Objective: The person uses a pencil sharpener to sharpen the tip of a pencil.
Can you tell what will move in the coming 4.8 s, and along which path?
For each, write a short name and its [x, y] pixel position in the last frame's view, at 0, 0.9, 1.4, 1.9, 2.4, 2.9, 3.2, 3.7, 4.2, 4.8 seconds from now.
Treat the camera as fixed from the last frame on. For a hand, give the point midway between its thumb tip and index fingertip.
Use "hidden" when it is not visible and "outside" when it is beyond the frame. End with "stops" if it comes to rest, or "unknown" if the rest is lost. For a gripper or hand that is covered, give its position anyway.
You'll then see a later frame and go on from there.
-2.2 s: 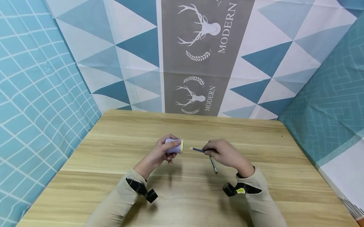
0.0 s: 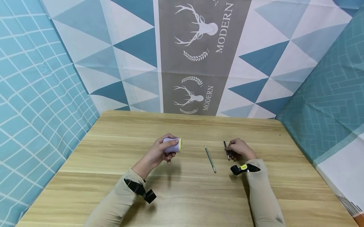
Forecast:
green pencil: [210, 160] [210, 160] [212, 160] [213, 160] [213, 155] [214, 141] [206, 145] [196, 150] [195, 150] [192, 149]
right hand: [224, 151] [211, 149] [207, 161] [208, 161] [210, 156] [211, 143] [205, 147] [194, 151] [187, 153] [185, 150]

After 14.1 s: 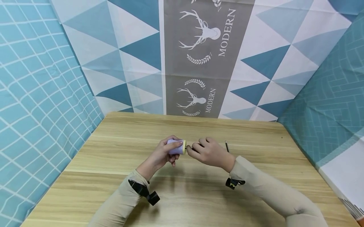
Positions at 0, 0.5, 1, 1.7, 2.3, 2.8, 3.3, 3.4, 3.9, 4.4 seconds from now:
green pencil: [193, 148] [193, 149] [199, 153] [195, 150] [195, 151] [197, 152] [195, 148] [193, 147] [195, 150] [195, 152]

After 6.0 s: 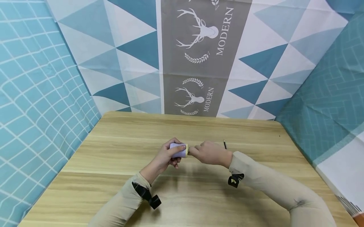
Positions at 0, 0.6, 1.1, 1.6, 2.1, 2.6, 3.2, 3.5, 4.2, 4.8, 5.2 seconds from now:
left hand: [181, 148] [180, 148] [175, 144] [175, 143] [177, 147] [181, 149] [177, 146] stops
right hand: [189, 154] [188, 152] [183, 150] [185, 150] [187, 153] [190, 154] [188, 151] [189, 151] [187, 149] [187, 152] [185, 149]

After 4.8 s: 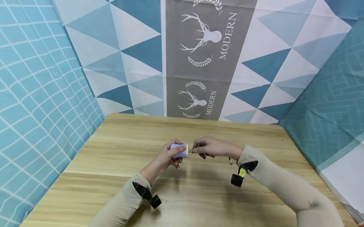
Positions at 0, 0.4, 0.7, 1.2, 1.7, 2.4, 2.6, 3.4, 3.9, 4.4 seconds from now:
right hand: [190, 154] [188, 151] [188, 151] [188, 156] [190, 155] [188, 147] [185, 150] [187, 154] stops

